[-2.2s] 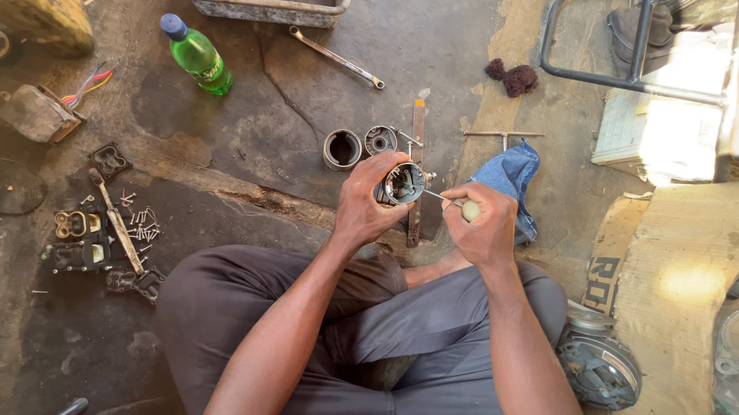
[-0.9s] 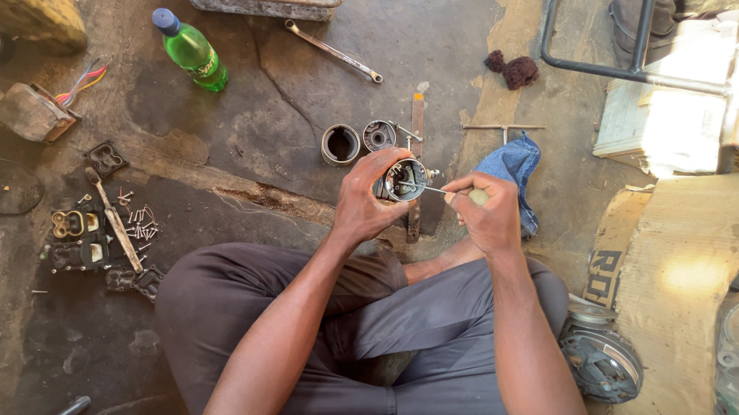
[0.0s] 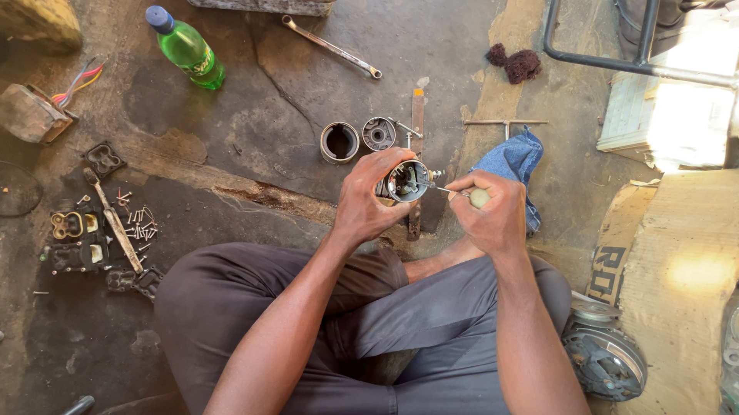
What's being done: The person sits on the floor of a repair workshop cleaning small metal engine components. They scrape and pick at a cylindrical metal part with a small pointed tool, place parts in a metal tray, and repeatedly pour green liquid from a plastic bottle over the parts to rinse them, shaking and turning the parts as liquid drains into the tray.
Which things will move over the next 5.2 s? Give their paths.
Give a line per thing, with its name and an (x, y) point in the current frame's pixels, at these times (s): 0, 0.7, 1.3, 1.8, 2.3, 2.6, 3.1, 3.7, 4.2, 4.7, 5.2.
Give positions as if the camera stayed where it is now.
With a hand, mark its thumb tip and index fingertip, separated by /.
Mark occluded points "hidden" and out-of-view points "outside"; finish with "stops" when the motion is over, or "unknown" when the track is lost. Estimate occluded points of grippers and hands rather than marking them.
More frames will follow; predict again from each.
silver motor end housing with brushes: (408, 181) (408, 181) (405, 177) (362, 144) (382, 158) (392, 166) (397, 167) stops
pointed pick tool with pale handle: (469, 195) (469, 192) (465, 204) (452, 173) (467, 183) (447, 195) (449, 188) (451, 186) (440, 203) stops
left hand: (412, 199)/(409, 153) (412, 203)/(410, 155) (409, 196)/(406, 149) (380, 163)/(353, 118) (396, 176)/(379, 130) (403, 187)/(388, 138) (408, 190)/(393, 138) (410, 192)/(395, 138) (405, 188)/(394, 141) (398, 186)/(391, 141) (398, 190)/(399, 144)
right hand: (457, 193)/(453, 185) (453, 193)/(447, 188) (455, 188)/(445, 188) (460, 177)/(455, 174) (464, 184)/(460, 177) (434, 190)/(434, 183) stops

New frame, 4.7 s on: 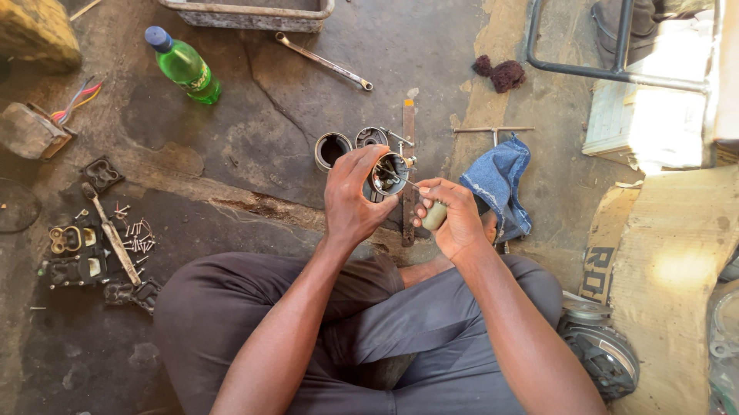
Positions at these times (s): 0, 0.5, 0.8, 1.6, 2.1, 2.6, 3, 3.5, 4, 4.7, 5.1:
silver motor end housing with brushes: (389, 174) (392, 177) (388, 174) (354, 152) (323, 138) (349, 148) (412, 137) (411, 127) (410, 117) stops
pointed pick tool with pale handle: (432, 209) (431, 208) (432, 208) (443, 182) (482, 154) (444, 157) stops
blue denim rag: (500, 181) (500, 181) (500, 181) (500, 181) (500, 181) (500, 181) (515, 212) (517, 212) (526, 196) stops
rectangular metal tray: (247, 12) (247, 12) (247, 12) (247, 12) (247, 12) (247, 12) (247, 12) (247, 12) (247, 12) outside (394, 198)
left hand: (392, 192)/(384, 149) (393, 196)/(392, 151) (389, 190)/(382, 148) (374, 169)/(346, 126) (349, 150)/(299, 109) (369, 168)/(327, 117) (418, 153)/(410, 99) (420, 167)/(421, 101) (293, 129)/(274, 115) (221, 105)/(216, 97) (196, 255)/(168, 236)
right hand: (427, 191)/(422, 188) (427, 191)/(423, 190) (429, 191)/(425, 188) (435, 177)/(435, 176) (466, 149)/(469, 133) (476, 198)/(485, 146) (517, 184)/(512, 166) (502, 192)/(515, 175) (290, 58)/(293, 63) outside (531, 188)/(515, 170)

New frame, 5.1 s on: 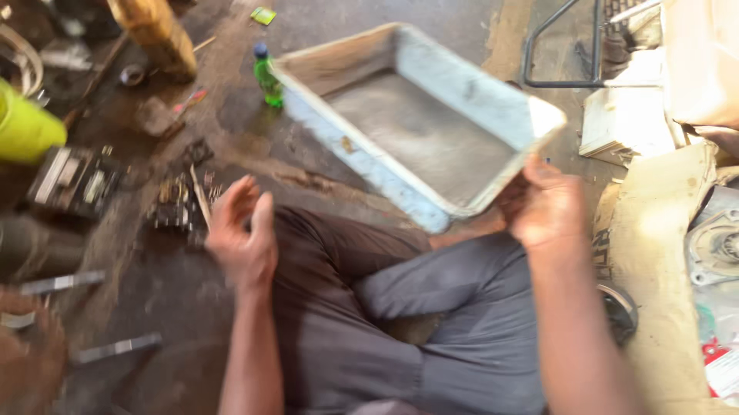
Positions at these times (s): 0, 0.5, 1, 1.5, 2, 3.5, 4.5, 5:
blue denim rag: (529, 180) (529, 180) (529, 180) (529, 180) (529, 180) (514, 199) (457, 200) (482, 211)
rectangular metal tray: (416, 127) (302, 189) (318, 174) (320, 177) (324, 171) stops
hollow metal cylinder casing: (372, 136) (372, 136) (372, 136) (372, 136) (396, 104) (338, 166) stops
left hand: (262, 195)/(243, 179) (155, 209)/(133, 189) (266, 192)/(230, 184) (292, 199)/(231, 187) (287, 195)/(234, 196) (442, 233)/(438, 192) (442, 184)/(462, 188) (477, 217)/(466, 219)
right hand: (527, 154)/(514, 145) (365, 195)/(361, 197) (387, 221)/(390, 223) (400, 150)/(370, 117) (406, 132)/(389, 95) (526, 186)/(522, 178) (473, 236)/(458, 193) (502, 222)/(499, 206)

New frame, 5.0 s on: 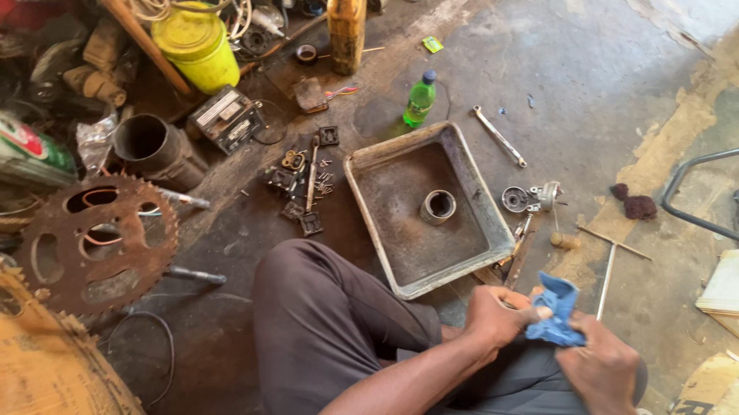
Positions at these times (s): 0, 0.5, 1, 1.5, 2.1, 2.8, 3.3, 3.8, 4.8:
blue denim rag: (555, 314) (647, 321) (624, 327) (637, 329) stops
dirty toothbrush: (313, 174) (313, 174) (314, 161) (331, 134) (439, 169) (332, 180) (298, 201) (288, 219) hidden
left hand: (544, 315)/(529, 311) (408, 226)/(402, 208) (306, 186)/(305, 187) (329, 182)/(322, 184) (408, 227)/(400, 218) (320, 217)/(311, 213) (280, 230)/(268, 224) (292, 214)/(268, 210) (358, 253)/(348, 231)
right hand: (567, 334)/(572, 317) (652, 323)/(661, 304) (629, 310)/(626, 277) (558, 250)/(555, 224) (540, 257)/(544, 242) (535, 258)/(539, 242) (557, 256)/(561, 244) (562, 246)/(566, 235) (428, 126)/(449, 97)

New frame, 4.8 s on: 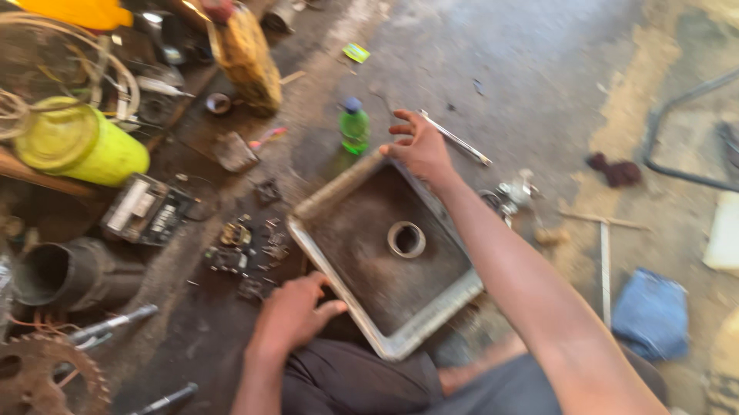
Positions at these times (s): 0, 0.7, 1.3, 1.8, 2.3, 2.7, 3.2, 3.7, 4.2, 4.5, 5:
hollow metal cylinder casing: (405, 240) (405, 240) (405, 240) (405, 240) (387, 241) (405, 238) (404, 233) (405, 231) (406, 232) (406, 230) (410, 236)
green plastic bottle with blue cap: (353, 127) (410, 191) (507, 357) (538, 204) (496, 211) (488, 224) (484, 224) (494, 223) (502, 221) stops
left hand: (343, 308)/(328, 282) (387, 278)/(360, 230) (486, 357)/(503, 308) (427, 265)/(419, 211) (384, 265)/(379, 219) (411, 255)/(398, 219) (413, 248)/(391, 214) (415, 249)/(391, 210) (409, 228)/(406, 211) (414, 230)/(400, 207) (410, 223)/(410, 210)
right hand: (381, 149)/(396, 108) (409, 214)/(414, 174) (530, 309)/(486, 319) (567, 206)/(546, 181) (476, 223)/(505, 190) (455, 238)/(492, 203) (465, 227)/(493, 202) (481, 223)/(506, 200) (492, 219)/(519, 198) (515, 214)/(520, 199) (530, 208)/(515, 202)

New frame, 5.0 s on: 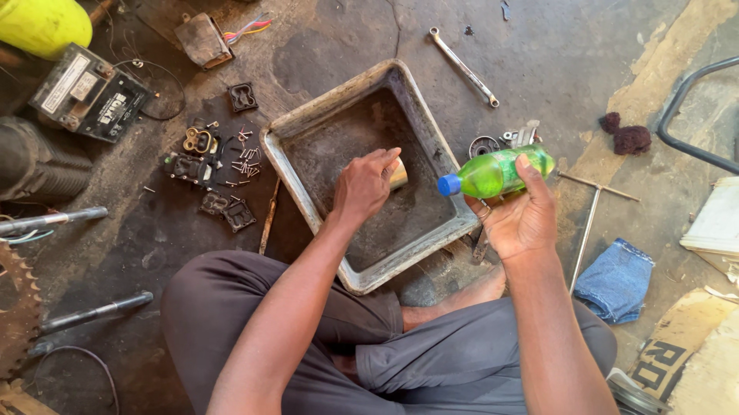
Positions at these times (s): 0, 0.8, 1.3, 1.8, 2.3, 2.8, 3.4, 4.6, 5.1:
green plastic bottle with blue cap: (499, 172) (499, 174) (495, 166) (503, 164) (505, 164) (506, 168) (478, 171) (482, 169) (511, 169)
left hand: (396, 163)/(398, 148) (399, 195)/(395, 146) (403, 182)/(387, 153) (401, 179)/(393, 149) (395, 155)/(402, 168) (415, 179)/(402, 163) (405, 189)/(392, 160) (415, 197)/(398, 160) (395, 195)/(398, 153)
right hand: (525, 161)/(510, 154) (531, 157)/(508, 154) (505, 160)/(538, 149) (502, 160)/(549, 146) (489, 166)/(561, 137) (491, 169)/(563, 138) (488, 164)/(507, 158) (477, 169)/(522, 148) (546, 162)/(521, 158)

